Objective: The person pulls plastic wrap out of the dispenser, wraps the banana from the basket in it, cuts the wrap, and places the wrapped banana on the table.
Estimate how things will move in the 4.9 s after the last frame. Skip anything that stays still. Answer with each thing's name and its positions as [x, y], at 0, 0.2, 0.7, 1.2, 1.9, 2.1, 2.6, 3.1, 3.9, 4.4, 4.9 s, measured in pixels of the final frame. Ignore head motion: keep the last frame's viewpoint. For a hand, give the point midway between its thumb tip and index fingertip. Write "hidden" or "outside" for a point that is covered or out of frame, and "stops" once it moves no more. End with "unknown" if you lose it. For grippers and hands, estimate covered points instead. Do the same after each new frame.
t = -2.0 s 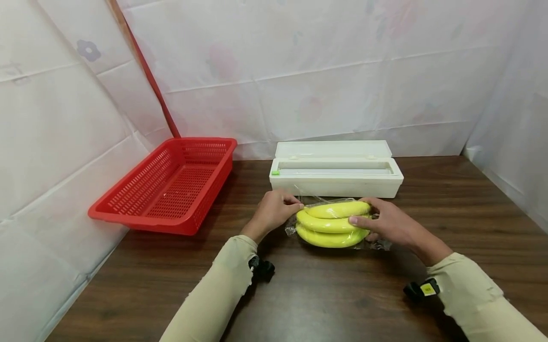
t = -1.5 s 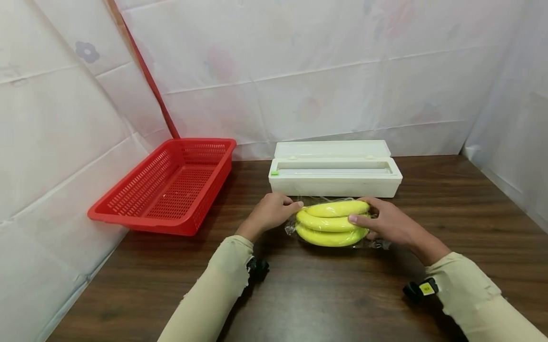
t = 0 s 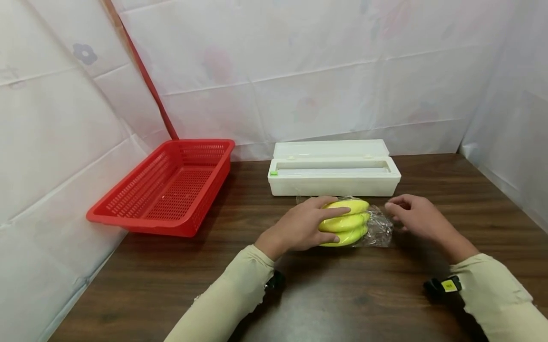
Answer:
right hand: [380, 205] [384, 216] [383, 223] [380, 206] [374, 203] [377, 199] [380, 191] [377, 187] [361, 188] [350, 198] [342, 207]

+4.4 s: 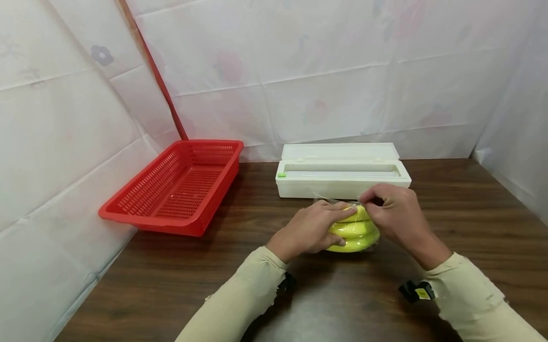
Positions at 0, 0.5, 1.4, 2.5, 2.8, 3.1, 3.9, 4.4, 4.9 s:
right hand: [359, 202] [351, 210] [345, 219] [328, 246] [340, 230] [362, 215] [377, 230] [375, 225] [362, 222]

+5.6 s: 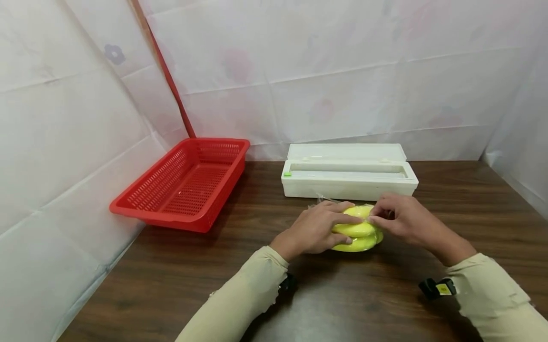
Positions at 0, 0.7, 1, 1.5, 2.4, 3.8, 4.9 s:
yellow banana bunch: [350, 229] [348, 228] [344, 227] [343, 227] [337, 227] [341, 227] [341, 225]
clear plastic wrap sheet: [351, 227] [348, 226] [340, 224] [339, 223] [333, 221] [338, 220] [339, 222]
left hand: [350, 232] [344, 217] [312, 196] [307, 203] [311, 199] [313, 189] [307, 201]
right hand: [364, 222] [358, 211] [359, 211] [359, 218] [339, 228] [343, 231] [344, 233]

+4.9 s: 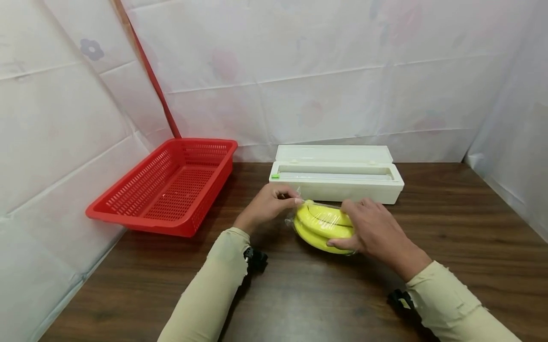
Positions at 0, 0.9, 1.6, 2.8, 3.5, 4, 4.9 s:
yellow banana bunch: [329, 228] [330, 229] [331, 229] [336, 224] stops
clear plastic wrap sheet: [326, 224] [329, 226] [330, 226] [335, 223] stops
left hand: [294, 204] [299, 214] [304, 210] [310, 218] [314, 223] [309, 228] [311, 223]
right hand: [331, 236] [330, 235] [332, 233] [334, 224] [337, 220] stops

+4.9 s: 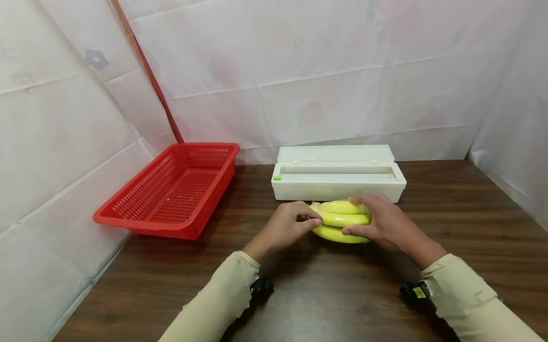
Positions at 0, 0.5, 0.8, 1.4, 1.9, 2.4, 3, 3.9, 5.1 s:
left hand: [314, 223] [311, 218] [311, 215] [300, 208] [298, 214] [296, 211] [297, 215] [300, 215] [298, 207]

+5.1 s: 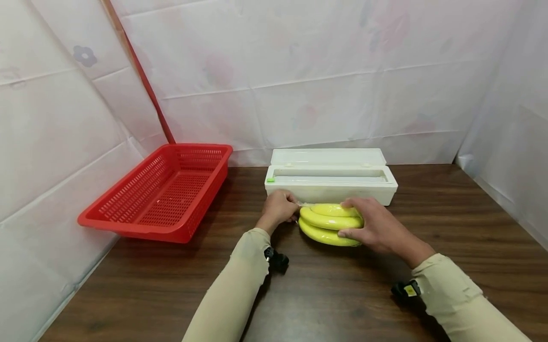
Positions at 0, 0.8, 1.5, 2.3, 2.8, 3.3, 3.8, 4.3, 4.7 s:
left hand: [292, 209] [298, 209] [292, 209] [286, 213] [288, 209] [289, 210] [289, 189] [304, 204] [305, 203]

